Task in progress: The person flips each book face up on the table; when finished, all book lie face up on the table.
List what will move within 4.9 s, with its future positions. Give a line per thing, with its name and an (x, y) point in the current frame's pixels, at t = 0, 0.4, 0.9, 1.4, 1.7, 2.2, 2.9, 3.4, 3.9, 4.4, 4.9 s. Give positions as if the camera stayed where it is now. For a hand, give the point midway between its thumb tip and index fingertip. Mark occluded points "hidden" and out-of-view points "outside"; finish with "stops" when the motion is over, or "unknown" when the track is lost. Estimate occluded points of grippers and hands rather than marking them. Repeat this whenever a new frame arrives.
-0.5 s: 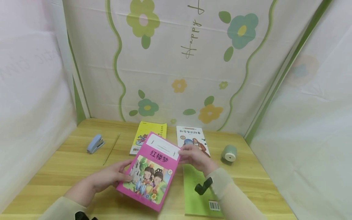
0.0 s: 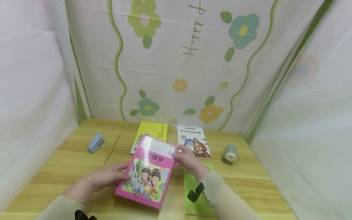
pink illustrated book: (147, 171) (142, 178) (139, 184) stops
left hand: (131, 173) (125, 183) (121, 190) (120, 190) (119, 190) (123, 186) (177, 185) (184, 187) (184, 185) stops
right hand: (171, 154) (164, 158) (159, 165) (160, 165) (160, 165) (170, 161) (205, 164) (207, 171) (208, 171) (207, 170) (210, 163)

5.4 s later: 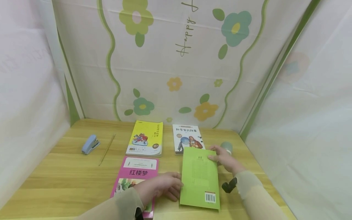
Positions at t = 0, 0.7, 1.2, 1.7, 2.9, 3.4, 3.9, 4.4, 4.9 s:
light green book: (200, 177) (199, 167) (196, 163) (194, 161) (192, 162) (196, 168) (199, 174) (198, 181) (195, 179)
left hand: (183, 186) (180, 177) (175, 171) (171, 172) (182, 179) (183, 179) (178, 170) (182, 183) (179, 180)
right hand: (209, 155) (212, 146) (214, 141) (210, 143) (209, 141) (206, 143) (205, 148) (200, 153) (205, 156)

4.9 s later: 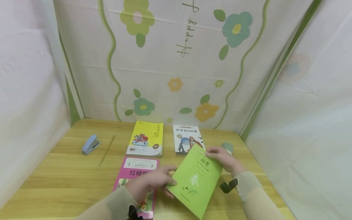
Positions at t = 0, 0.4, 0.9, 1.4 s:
left hand: (179, 181) (177, 177) (178, 184) (177, 196)
right hand: (205, 156) (212, 158) (212, 155) (204, 158)

